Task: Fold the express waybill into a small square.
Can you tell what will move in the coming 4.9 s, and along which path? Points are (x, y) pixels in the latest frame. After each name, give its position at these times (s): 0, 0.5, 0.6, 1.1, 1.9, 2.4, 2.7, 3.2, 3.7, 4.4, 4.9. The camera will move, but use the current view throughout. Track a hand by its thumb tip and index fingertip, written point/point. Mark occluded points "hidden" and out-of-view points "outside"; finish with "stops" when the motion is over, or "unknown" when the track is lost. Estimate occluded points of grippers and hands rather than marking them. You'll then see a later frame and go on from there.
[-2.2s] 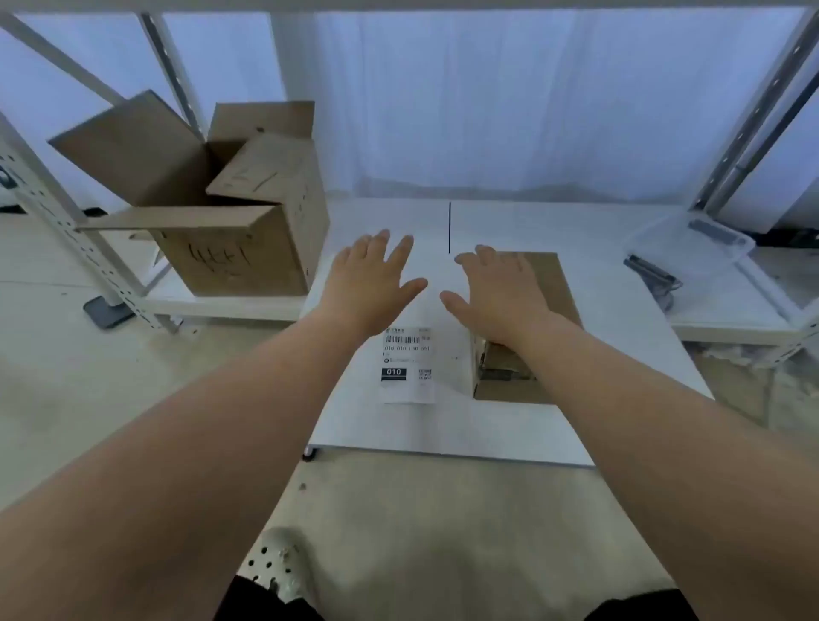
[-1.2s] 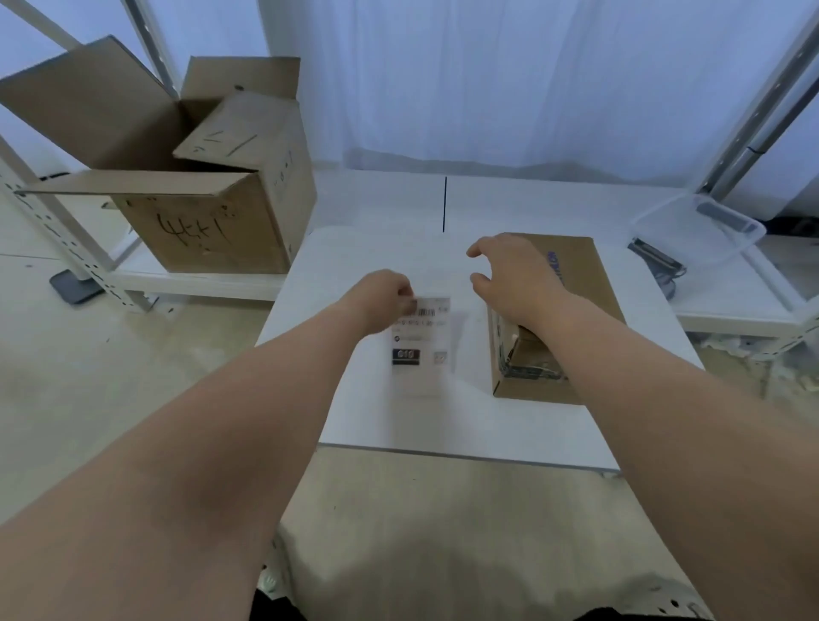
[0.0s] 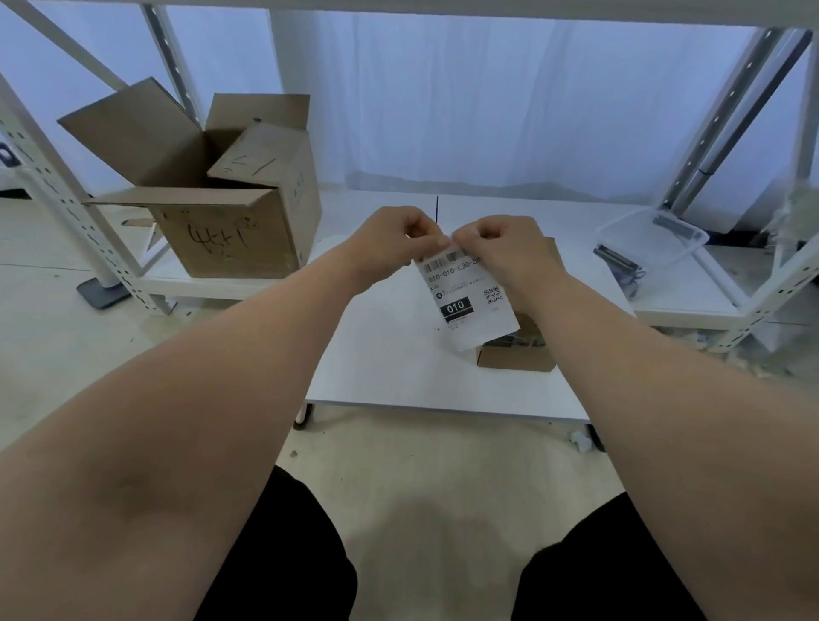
white printed express waybill: (466, 297) (481, 286) (488, 283) (500, 273) (454, 257) (443, 275) (436, 268) (438, 283) (430, 271) (424, 273) (444, 274)
left hand: (448, 245)/(437, 248) (450, 237)/(436, 247) (452, 233)/(429, 248) (463, 234)/(457, 245) (442, 236)/(443, 245) (446, 239)/(446, 246) (442, 242)/(447, 251) (442, 226)/(447, 242) (444, 240)/(438, 225) (446, 225)/(436, 211) (441, 230)/(430, 218)
right hand: (454, 232)/(454, 242) (476, 211)/(473, 226) (482, 209)/(480, 222) (504, 201)/(502, 217) (458, 237)/(454, 241) (454, 239)/(454, 220) (456, 240)/(445, 223) (453, 243)/(447, 239) (454, 234)/(462, 221) (451, 221)/(448, 222) (447, 238)/(446, 228)

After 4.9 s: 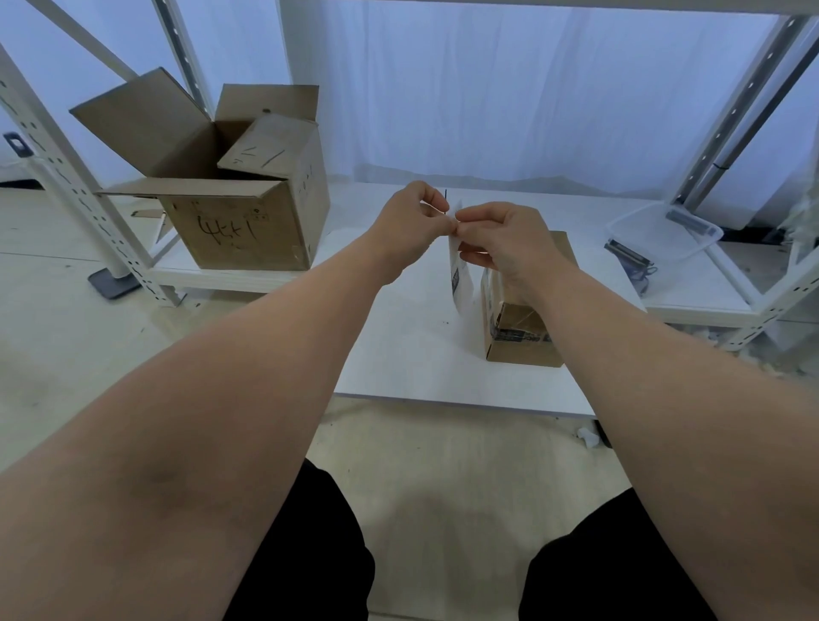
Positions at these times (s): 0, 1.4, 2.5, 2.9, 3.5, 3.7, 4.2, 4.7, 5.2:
white printed express waybill: (458, 266) (454, 242) (453, 255) (455, 255) (458, 251) (454, 228) (455, 245) (451, 215) (448, 216)
left hand: (454, 223)/(443, 211) (454, 229)/(450, 240) (453, 229)/(452, 236) (458, 229)/(455, 236) (457, 227)/(450, 225) (458, 225)/(455, 234) (467, 217)/(462, 233) (468, 223)/(461, 235) (461, 233)/(452, 241)
right hand: (460, 231)/(458, 221) (450, 236)/(452, 203) (460, 228)/(461, 204) (465, 224)/(465, 215) (466, 233)/(456, 223) (461, 235)/(457, 216) (455, 229)/(461, 200) (452, 236)/(457, 195) (452, 238)/(456, 193)

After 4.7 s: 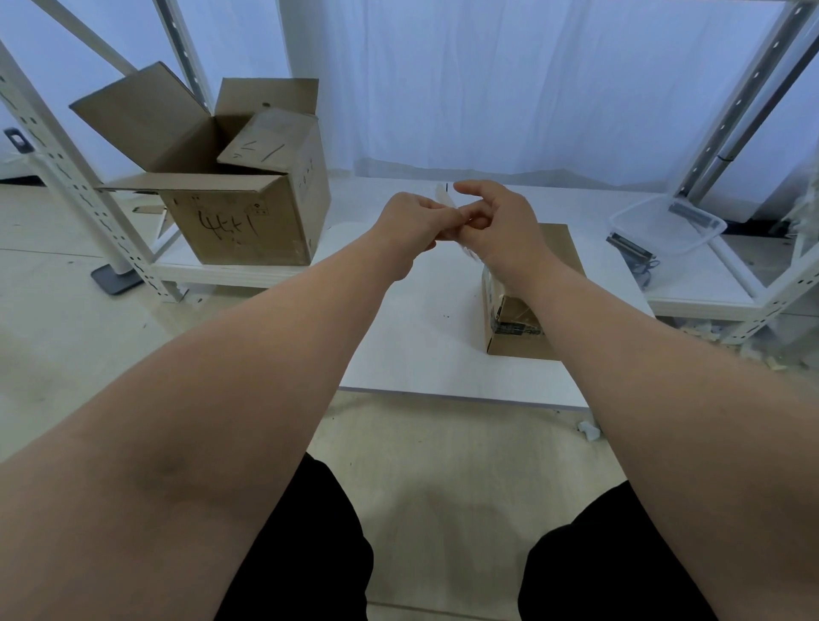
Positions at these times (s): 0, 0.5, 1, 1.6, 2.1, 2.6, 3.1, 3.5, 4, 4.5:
white printed express waybill: (450, 207) (448, 208) (455, 250) (454, 254) (468, 252) (459, 241) (461, 251) (464, 263) stops
left hand: (468, 215)/(460, 227) (460, 225)/(452, 234) (456, 220)/(449, 231) (458, 221)/(453, 230) (467, 207)/(452, 218) (456, 224)/(454, 233) (459, 230)/(456, 229) (455, 230)/(451, 218) (458, 226)/(449, 226) (448, 230)/(451, 234)
right hand: (452, 229)/(457, 188) (451, 230)/(456, 186) (455, 227)/(458, 193) (469, 229)/(463, 215) (466, 226)/(468, 199) (460, 225)/(459, 198) (462, 223)/(458, 226) (460, 228)/(463, 220) (458, 232)/(453, 227) (460, 232)/(452, 227)

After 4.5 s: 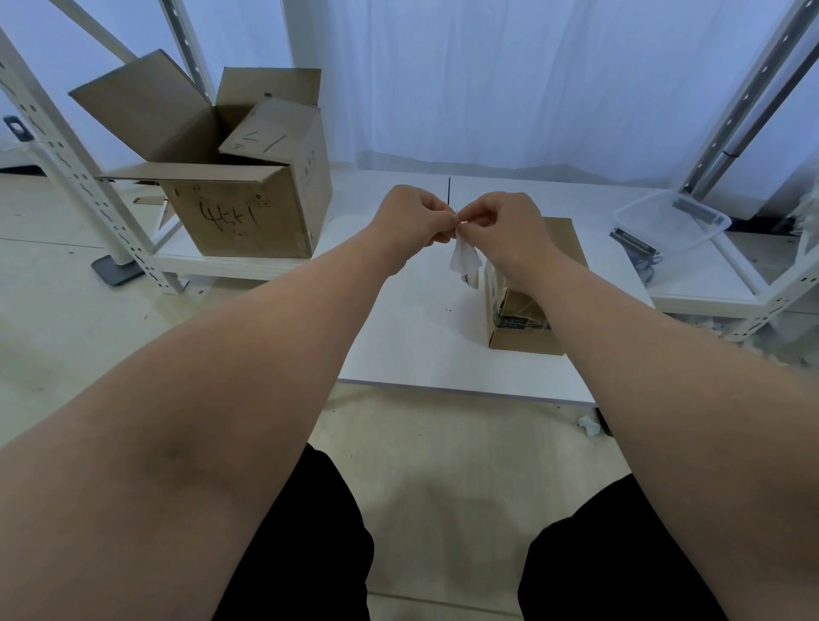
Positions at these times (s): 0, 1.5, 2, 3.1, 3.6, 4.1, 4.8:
white printed express waybill: (465, 256) (459, 244) (456, 230) (469, 213) (453, 226) (459, 220) (462, 218)
left hand: (452, 222)/(455, 226) (477, 198)/(463, 214) (464, 206)/(456, 217) (465, 199)/(457, 198) (457, 196)/(452, 198) (450, 186)/(449, 193) (459, 200)/(456, 215)
right hand: (464, 224)/(455, 220) (475, 214)/(468, 217) (471, 205)/(463, 207) (473, 199)/(463, 205) (457, 194)/(459, 202) (468, 201)/(467, 203) (477, 191)/(466, 205)

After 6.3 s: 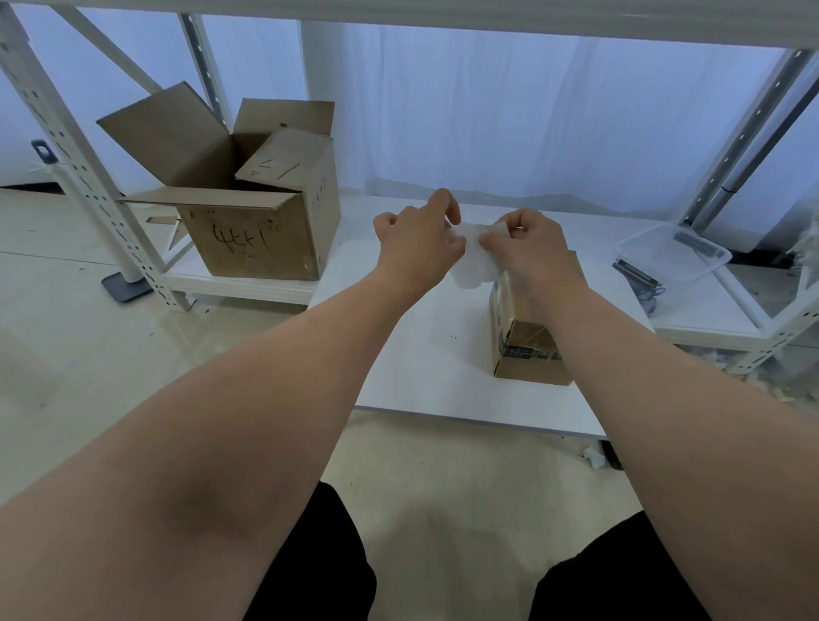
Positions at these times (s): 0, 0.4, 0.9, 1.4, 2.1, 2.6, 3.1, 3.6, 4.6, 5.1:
white printed express waybill: (473, 255) (472, 258) (470, 253) (466, 257) (463, 264) (462, 262) (463, 261) (459, 258) (468, 233) (470, 233)
left hand: (454, 230)/(453, 218) (478, 221)/(454, 229) (466, 218)/(449, 231) (475, 234)/(452, 238) (476, 239)/(461, 243) (448, 237)/(445, 234) (444, 236)/(450, 233) (456, 228)/(444, 224) (461, 225)/(449, 220) (447, 220)/(425, 212)
right hand: (485, 235)/(494, 232) (487, 224)/(495, 224) (479, 228)/(491, 225) (471, 235)/(472, 209) (469, 234)/(467, 233) (475, 234)/(469, 232) (466, 237)/(466, 229) (476, 242)/(471, 225) (474, 235)/(476, 220) (476, 236)/(476, 217)

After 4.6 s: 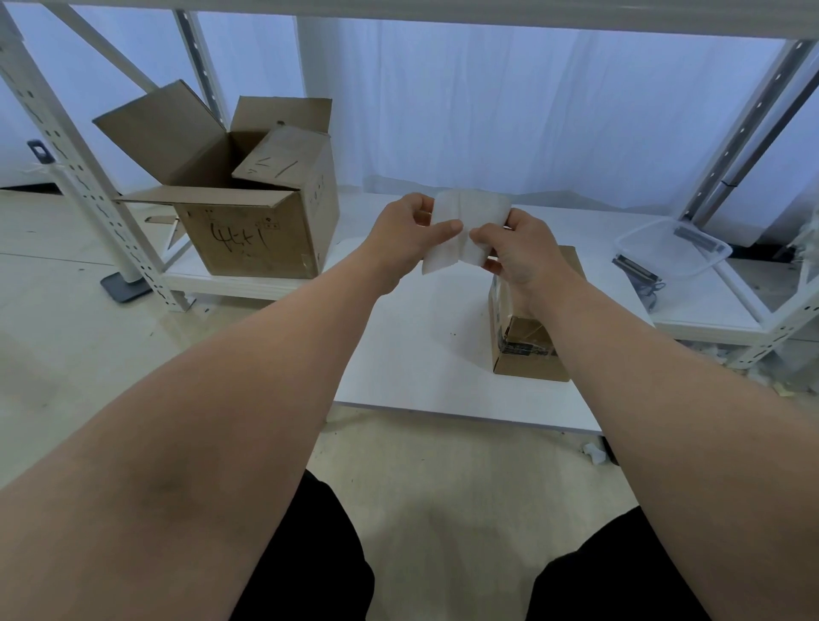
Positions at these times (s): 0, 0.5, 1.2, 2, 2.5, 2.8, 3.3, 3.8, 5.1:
white printed express waybill: (466, 229) (468, 229) (462, 226) (469, 216) (457, 217) (448, 213) (452, 225) (455, 225) (516, 185)
left hand: (459, 222)/(447, 216) (445, 216)/(423, 208) (443, 219)/(429, 212) (448, 214)/(434, 208) (432, 212)/(414, 204) (417, 207)/(405, 209) (426, 211)/(418, 216) (420, 203)/(413, 213) (403, 209)/(397, 224)
right hand: (472, 231)/(474, 216) (474, 232)/(474, 213) (462, 231)/(466, 210) (489, 215)/(536, 181) (478, 218)/(488, 210) (481, 203)/(476, 201) (483, 205)/(463, 190) (489, 205)/(495, 190) (540, 197)/(568, 190)

